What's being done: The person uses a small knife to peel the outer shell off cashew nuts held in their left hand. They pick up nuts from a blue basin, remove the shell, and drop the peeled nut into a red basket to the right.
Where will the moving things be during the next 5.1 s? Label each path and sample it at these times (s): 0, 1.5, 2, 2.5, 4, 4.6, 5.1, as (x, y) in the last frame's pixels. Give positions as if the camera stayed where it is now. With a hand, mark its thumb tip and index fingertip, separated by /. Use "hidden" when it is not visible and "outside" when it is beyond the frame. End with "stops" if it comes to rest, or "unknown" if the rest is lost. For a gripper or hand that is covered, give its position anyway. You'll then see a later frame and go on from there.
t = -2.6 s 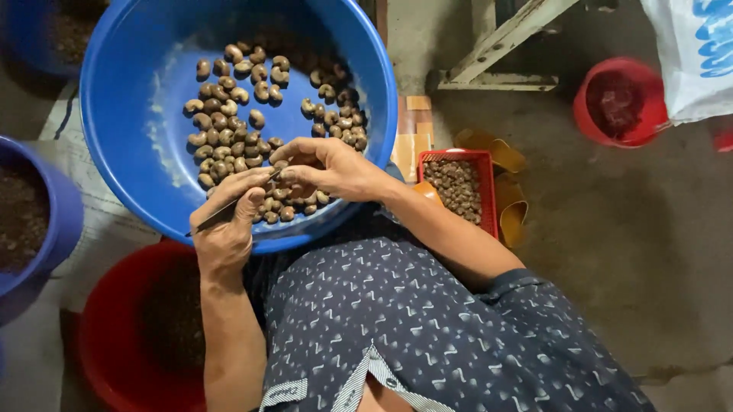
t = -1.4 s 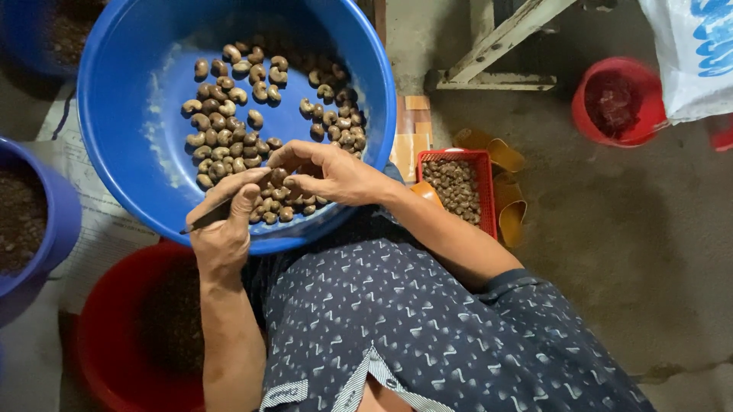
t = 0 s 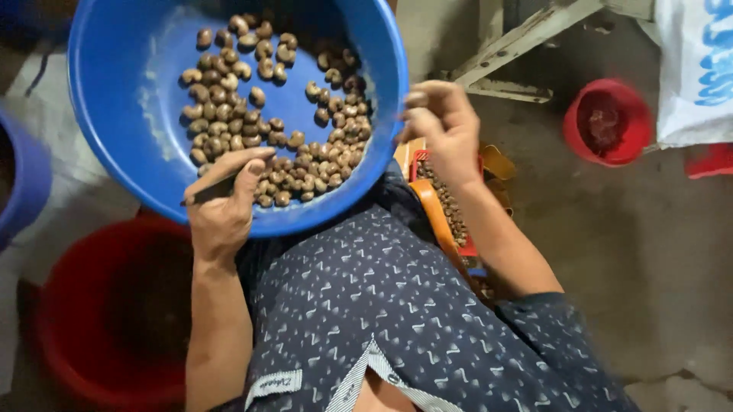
left hand: (261, 157)/(271, 152) (251, 153)/(261, 142) (251, 151)/(257, 140) (256, 154)/(263, 141) (256, 161)/(263, 148) (265, 165)/(269, 149) (258, 158)/(266, 142)
right hand: (414, 106)/(419, 84) (291, 164)/(276, 160) (279, 147)/(271, 130) (291, 143)/(282, 121) (281, 157)/(273, 130) (282, 163)/(276, 131) (281, 167)/(276, 138)

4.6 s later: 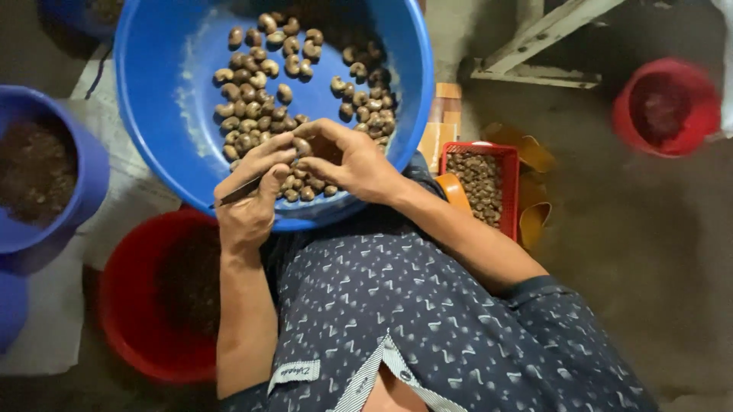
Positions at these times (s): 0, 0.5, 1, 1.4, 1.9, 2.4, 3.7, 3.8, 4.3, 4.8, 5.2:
brown cashew nut: (301, 148) (301, 152) (298, 153) (304, 144) (306, 146) (303, 150) (305, 147) (303, 148) (304, 145) (300, 151) (336, 129)
left hand: (286, 166)/(290, 151) (280, 160)/(287, 144) (279, 163)/(285, 147) (281, 167)/(289, 151) (278, 166)/(285, 153) (271, 163)/(278, 150) (283, 161)/(289, 151) (282, 163)/(286, 152) (283, 163)/(284, 151) (279, 162)/(285, 151) (274, 157)/(283, 151)
right hand: (304, 164)/(298, 132) (303, 167)/(297, 139) (303, 164)/(292, 137) (311, 155)/(302, 134) (309, 156)/(308, 140) (306, 162)/(302, 144) (310, 159)/(298, 137) (310, 155)/(299, 133) (307, 154)/(296, 133) (302, 161)/(292, 137) (336, 143)/(333, 114)

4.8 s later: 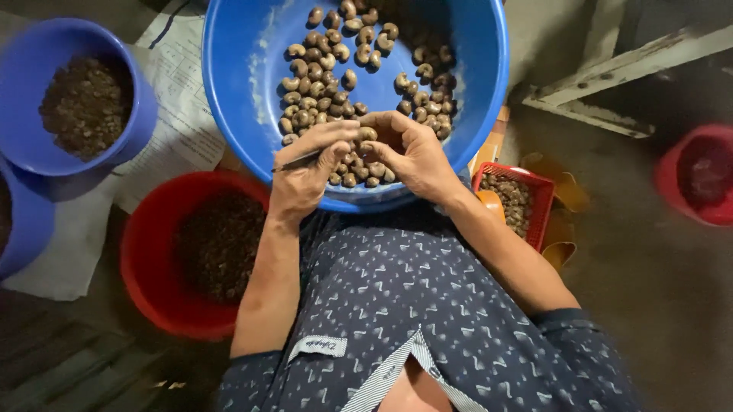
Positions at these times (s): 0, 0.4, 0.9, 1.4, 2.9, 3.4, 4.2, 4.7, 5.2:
small dark knife: (304, 159) (307, 156) (305, 155) (297, 151) (303, 132) (318, 157) stops
brown cashew nut: (366, 134) (411, 121) hidden hidden hidden hidden hidden hidden hidden
brown cashew nut: hidden hidden hidden hidden (352, 105) (375, 127) (371, 129) (371, 125) (374, 132)
left hand: (351, 140)/(359, 130) (346, 133)/(355, 130) (346, 135)/(354, 133) (340, 137)/(347, 130) (337, 107)/(345, 91) (349, 135)/(361, 120) (354, 141)/(365, 134) (348, 133)/(364, 123) (352, 132)/(364, 125)
right hand: (366, 144)/(362, 120) (407, 134)/(411, 106) (504, 196)/(510, 194) (553, 185)/(567, 178) (358, 113)/(360, 99) (376, 132)/(371, 112) (385, 131)/(378, 116) (384, 125)/(376, 111) (382, 137)/(380, 119)

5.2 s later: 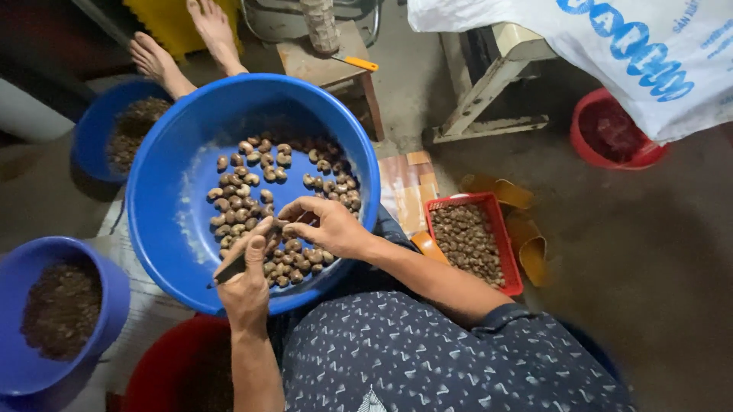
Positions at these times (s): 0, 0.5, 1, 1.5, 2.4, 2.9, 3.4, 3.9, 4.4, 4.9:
left hand: (256, 237)/(266, 225) (258, 240)/(268, 229) (260, 240)/(270, 230) (271, 237)/(278, 226) (258, 240)/(268, 228) (260, 238)/(269, 227) (243, 234)/(255, 220) (241, 234)/(253, 222) (254, 233)/(257, 219) (256, 237)/(263, 225)
right hand: (288, 226)/(282, 213) (291, 230)/(284, 219) (288, 229)/(281, 217) (291, 231)/(282, 219) (289, 232)/(279, 216) (287, 232)/(276, 215) (346, 183)/(346, 165) (470, 218)/(477, 214) (377, 123)/(372, 103) (276, 162)/(268, 155)

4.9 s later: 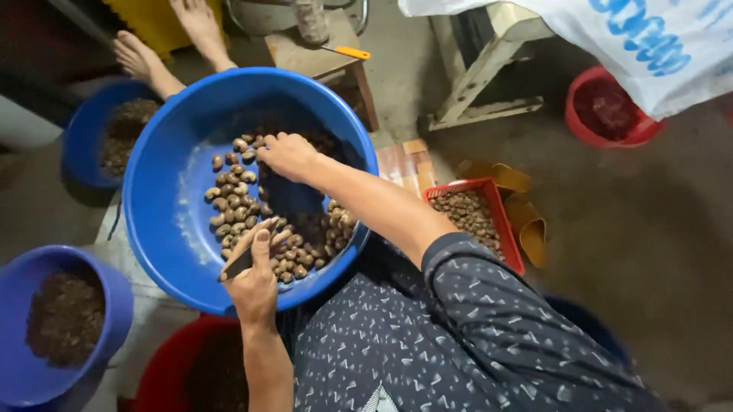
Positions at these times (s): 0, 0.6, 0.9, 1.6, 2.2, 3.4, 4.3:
small dark knife: (240, 262) (227, 269) (248, 262) stops
brown cashew nut: hidden (268, 189) (291, 206) (287, 210) (291, 208) (286, 212) (287, 218)
left hand: (261, 233)/(267, 220) (240, 233)/(250, 215) (275, 230)/(283, 216) (267, 230)/(278, 214) (266, 232)/(275, 215) (270, 233)/(274, 218) (263, 238)/(275, 223)
right hand: (274, 157)/(266, 150) (272, 194)/(266, 178) (300, 215)/(291, 196) (291, 219)/(281, 199) (293, 217)/(289, 197) (294, 214)/(291, 214) (298, 224)/(283, 206)

